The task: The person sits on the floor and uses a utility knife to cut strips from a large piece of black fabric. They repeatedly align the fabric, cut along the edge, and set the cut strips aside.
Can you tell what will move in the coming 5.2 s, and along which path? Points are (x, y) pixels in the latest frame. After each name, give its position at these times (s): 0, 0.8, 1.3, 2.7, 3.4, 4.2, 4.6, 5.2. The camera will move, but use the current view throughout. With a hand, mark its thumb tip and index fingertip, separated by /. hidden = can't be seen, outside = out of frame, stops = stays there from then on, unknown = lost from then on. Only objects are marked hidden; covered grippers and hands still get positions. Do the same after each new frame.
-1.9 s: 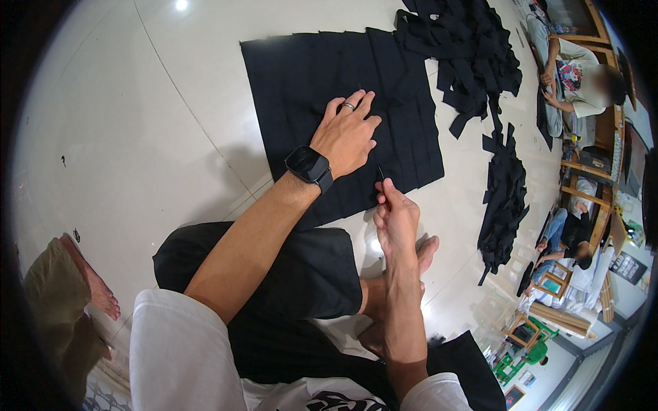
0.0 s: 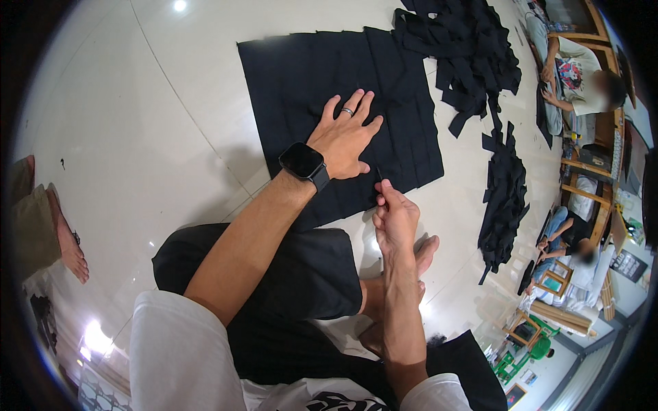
red-handled thread snips: (381, 178) (380, 176) (380, 172) (377, 166) (375, 162) (373, 150) (372, 141) (374, 142)
right hand: (387, 181)/(376, 188) (386, 178)/(377, 186) (385, 175)/(377, 184) (383, 160)/(375, 174) (381, 152)/(376, 170) (379, 150)/(371, 162) (378, 141)/(370, 152) (380, 143)/(371, 153)

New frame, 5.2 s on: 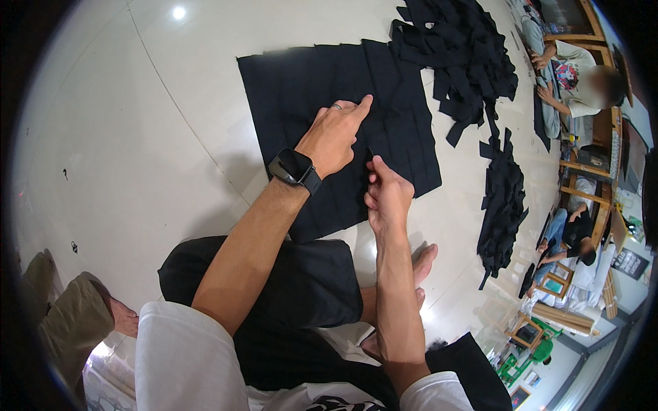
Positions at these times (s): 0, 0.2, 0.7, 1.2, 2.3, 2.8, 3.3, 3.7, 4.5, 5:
left hand: (347, 137)/(368, 98) (347, 137)/(368, 98) (354, 132)/(368, 101) (359, 130)/(367, 103) (355, 123)/(363, 100) (353, 124)/(363, 100) (353, 124)/(362, 99) (354, 126)/(362, 97) (356, 133)/(358, 94) (355, 130)/(356, 92)

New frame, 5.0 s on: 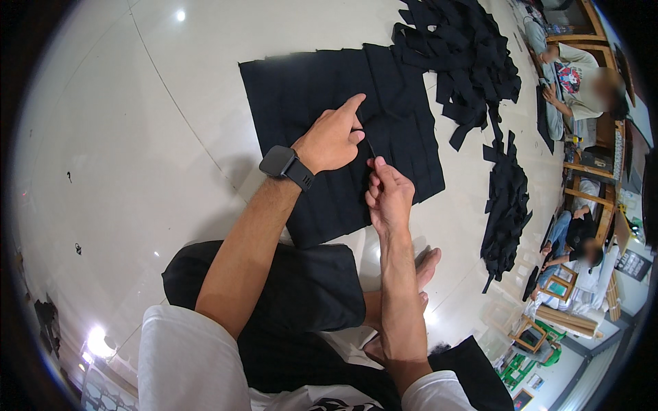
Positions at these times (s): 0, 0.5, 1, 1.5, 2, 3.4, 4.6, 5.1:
red-handled thread snips: (373, 155) (373, 150) (370, 154) (367, 139) (368, 141) (369, 146) (444, 211) (444, 211)
left hand: (360, 135)/(361, 97) (357, 131)/(361, 94) (354, 130)/(358, 92) (354, 132)/(354, 88) (355, 133)/(354, 89) (353, 134)/(352, 88) (347, 157)/(361, 127) (342, 149)/(358, 140)
right hand: (380, 158)/(369, 164) (380, 154)/(368, 161) (378, 157)/(369, 166) (375, 143)/(364, 152) (375, 144)/(363, 152) (376, 150)/(364, 157) (393, 154)/(403, 142) (390, 127)/(394, 128)

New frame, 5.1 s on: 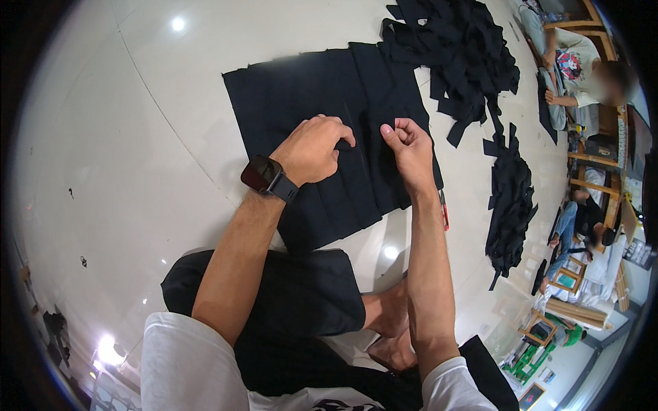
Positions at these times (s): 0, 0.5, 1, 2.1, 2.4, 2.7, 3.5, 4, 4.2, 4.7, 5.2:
square pleated black fabric: (332, 142) (332, 142) (332, 142) (332, 142) (336, 137) (340, 136) (350, 131) stops
left hand: (333, 152)/(349, 142) (336, 150)/(349, 140) (339, 149)/(344, 143) (331, 116)/(322, 101) (319, 104)/(314, 103) (312, 76)/(305, 75) (361, 184)/(370, 143) (359, 206)/(375, 170) (360, 207)/(377, 171) unknown
right hand: (381, 127)/(387, 127) (377, 127)/(381, 127) (380, 126)/(382, 128) (377, 181)/(383, 171) (377, 177)/(381, 164) (380, 178)/(379, 167) (380, 212)/(377, 204) (378, 211)/(373, 205) (378, 207)/(375, 204) (383, 214)/(380, 212) (383, 212)/(380, 212)

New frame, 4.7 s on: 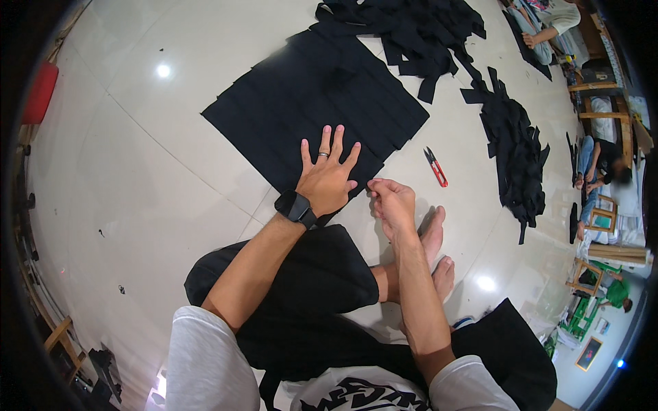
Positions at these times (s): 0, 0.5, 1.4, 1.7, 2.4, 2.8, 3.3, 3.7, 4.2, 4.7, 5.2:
right hand: (374, 185)/(370, 185) (375, 184)/(373, 185) (393, 189)/(390, 189) (413, 176)/(408, 177) (382, 170)/(380, 170) (368, 176)/(373, 176) (412, 240)/(417, 241) (411, 305)/(410, 311) (378, 231)/(372, 228) (361, 201)/(370, 200) (375, 172)/(376, 174)

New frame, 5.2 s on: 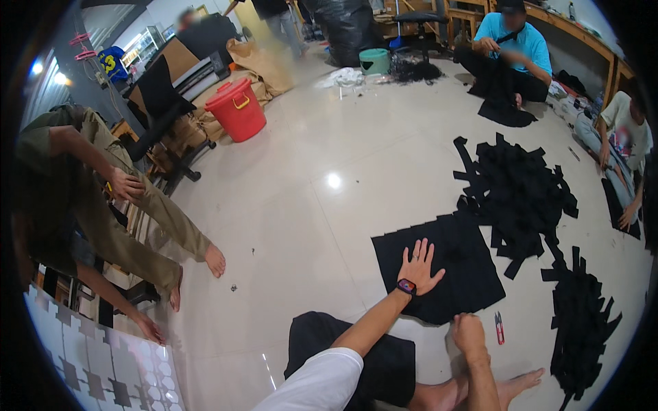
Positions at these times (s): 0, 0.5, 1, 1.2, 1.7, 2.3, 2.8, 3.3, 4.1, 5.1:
right hand: (454, 316)/(455, 319) (450, 342)/(453, 352) (464, 408)/outside outside (470, 319)/(476, 312) (467, 323)/(468, 341) (468, 367)/(469, 384) outside (452, 335)/(459, 347) (465, 340)/(470, 355)

